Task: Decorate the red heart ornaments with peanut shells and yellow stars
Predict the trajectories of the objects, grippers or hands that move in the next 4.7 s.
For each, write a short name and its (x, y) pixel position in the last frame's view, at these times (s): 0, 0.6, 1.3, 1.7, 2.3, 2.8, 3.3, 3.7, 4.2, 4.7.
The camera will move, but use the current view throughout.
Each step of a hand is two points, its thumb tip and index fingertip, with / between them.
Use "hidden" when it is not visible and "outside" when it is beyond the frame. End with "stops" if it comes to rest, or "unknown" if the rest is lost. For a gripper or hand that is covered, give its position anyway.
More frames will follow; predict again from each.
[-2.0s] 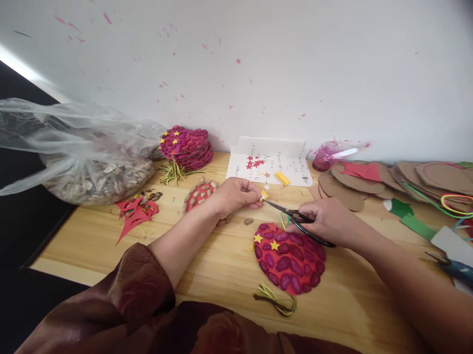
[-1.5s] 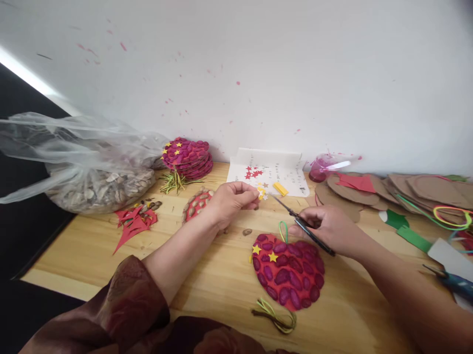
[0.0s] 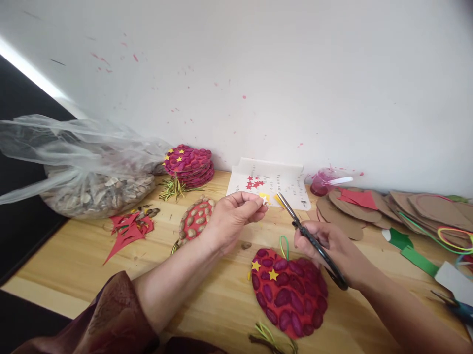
black-handled scissors: (307, 236) (314, 247) (313, 248) (312, 248) (310, 246) stops
small yellow paper piece with white star template: (265, 198) (268, 206) (269, 212) stops
left hand: (269, 200)/(260, 206) (273, 208)/(261, 210) (270, 212)/(263, 215) (269, 214)/(263, 216) stops
right hand: (289, 248)/(311, 252) (299, 261)/(313, 263) (299, 263)/(319, 264) (298, 263)/(321, 265) (297, 262)/(327, 262) (296, 258)/(331, 261) stops

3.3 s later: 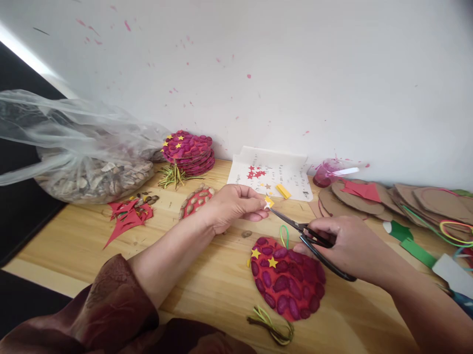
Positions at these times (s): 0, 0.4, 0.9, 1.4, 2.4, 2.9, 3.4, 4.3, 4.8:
black-handled scissors: (309, 233) (309, 232) (309, 233) (309, 233) (301, 230) (305, 230) (312, 212) (313, 212) (312, 225)
small yellow paper piece with white star template: (268, 203) (268, 203) (268, 203) (269, 203) (263, 197) (266, 194) (286, 210) (288, 212) (271, 190)
left hand: (269, 204)/(264, 205) (270, 205)/(264, 205) (271, 206)/(264, 206) (271, 206)/(263, 206) (266, 198)/(258, 199) (269, 196)/(260, 199) (290, 211)/(279, 215) (292, 215)/(283, 218) (278, 193)/(267, 199)
right hand: (297, 245)/(332, 249) (297, 244)/(333, 249) (296, 244)/(332, 250) (295, 245)/(332, 249) (289, 240)/(321, 242) (291, 239)/(312, 242) (286, 219)/(290, 228) (287, 219)/(291, 228) (292, 231)/(310, 244)

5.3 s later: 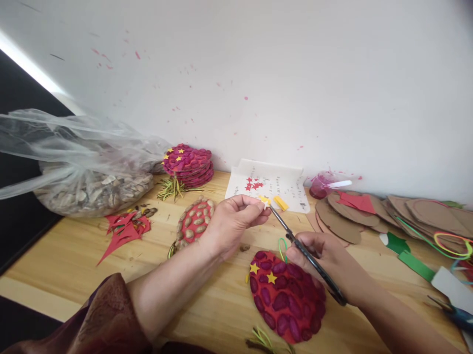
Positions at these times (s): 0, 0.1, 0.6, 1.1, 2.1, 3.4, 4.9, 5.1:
black-handled scissors: (302, 248) (301, 248) (300, 248) (298, 248) (297, 247) (292, 245) (318, 226) (317, 227)
small yellow paper piece with white star template: (265, 202) (265, 202) (265, 201) (264, 202) (264, 202) (263, 202) (289, 230) (287, 230)
left hand: (270, 202)/(260, 208) (269, 203)/(260, 208) (268, 204)/(261, 208) (269, 205)/(261, 208) (268, 204)/(260, 208) (267, 204)/(259, 207) (283, 223)/(282, 232) (285, 232)/(282, 232)
right hand: (281, 258)/(304, 265) (281, 258)/(304, 265) (280, 260)/(302, 265) (279, 258)/(303, 265) (278, 258)/(301, 264) (276, 254)/(303, 262) (289, 229)/(295, 237) (288, 231)/(295, 238)

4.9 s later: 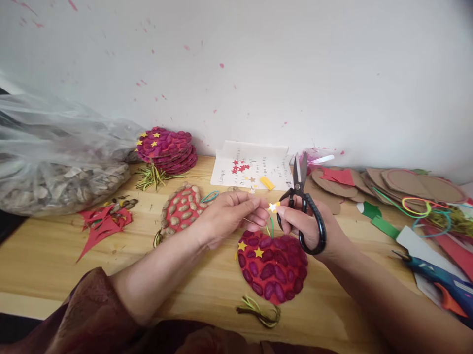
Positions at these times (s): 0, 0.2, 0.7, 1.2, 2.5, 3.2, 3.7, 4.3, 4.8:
left hand: (266, 201)/(267, 209) (269, 210)/(267, 210) (268, 212)/(267, 209) (262, 212)/(268, 210) (271, 213)/(267, 215) (268, 204)/(265, 212) (264, 212)/(267, 212) (261, 212)/(267, 212) (266, 209)/(269, 212)
right hand: (273, 206)/(279, 214) (272, 208)/(279, 215) (275, 207)/(288, 220) (272, 208)/(282, 221) (271, 213)/(278, 218) (271, 209)/(282, 220) (272, 207)/(283, 222) (273, 207)/(282, 219) (274, 207)/(281, 218)

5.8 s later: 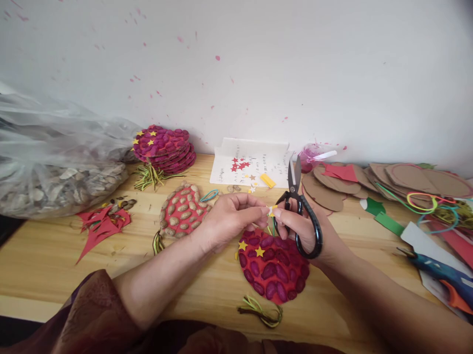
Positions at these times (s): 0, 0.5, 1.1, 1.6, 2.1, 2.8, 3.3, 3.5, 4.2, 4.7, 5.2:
black-handled scissors: (296, 203) (295, 204) (296, 204) (296, 204) (298, 204) (297, 204) (296, 203) (296, 204) (305, 224) (307, 228) (305, 230)
small yellow paper piece with white star template: (271, 210) (270, 211) (271, 210) (271, 210) (272, 211) (271, 212) (271, 212) (270, 213) (255, 197) (257, 204) (257, 212)
left hand: (271, 209)/(266, 213) (270, 210)/(266, 214) (273, 210)/(265, 213) (272, 210)/(265, 213) (272, 211)/(267, 215) (271, 213)/(266, 217) (270, 212)/(266, 216) (270, 212)/(265, 216) (255, 197)/(248, 198) (256, 204)/(251, 205) (256, 211)/(251, 211)
right hand: (269, 211)/(277, 218) (268, 211)/(276, 216) (269, 212)/(276, 217) (271, 210)/(277, 216) (273, 210)/(277, 216) (271, 211)/(276, 215) (271, 211)/(277, 216) (269, 211)/(276, 217) (293, 243)/(302, 245) (293, 246)/(310, 246) (294, 252)/(312, 246)

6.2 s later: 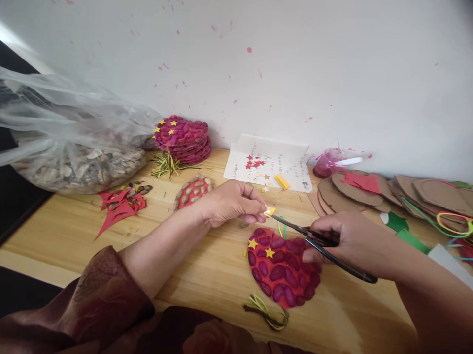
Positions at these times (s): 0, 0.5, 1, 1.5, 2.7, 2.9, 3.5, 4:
black-handled scissors: (315, 236) (313, 235) (311, 233) (307, 231) (307, 232) (309, 233) (305, 229) (300, 225)
right hand: (303, 257)/(333, 252) (301, 253)/(332, 252) (298, 249)/(330, 250) (296, 246)/(327, 245) (294, 247)/(327, 246) (296, 248)/(327, 246) (292, 243)/(324, 239) (290, 236)/(319, 236)

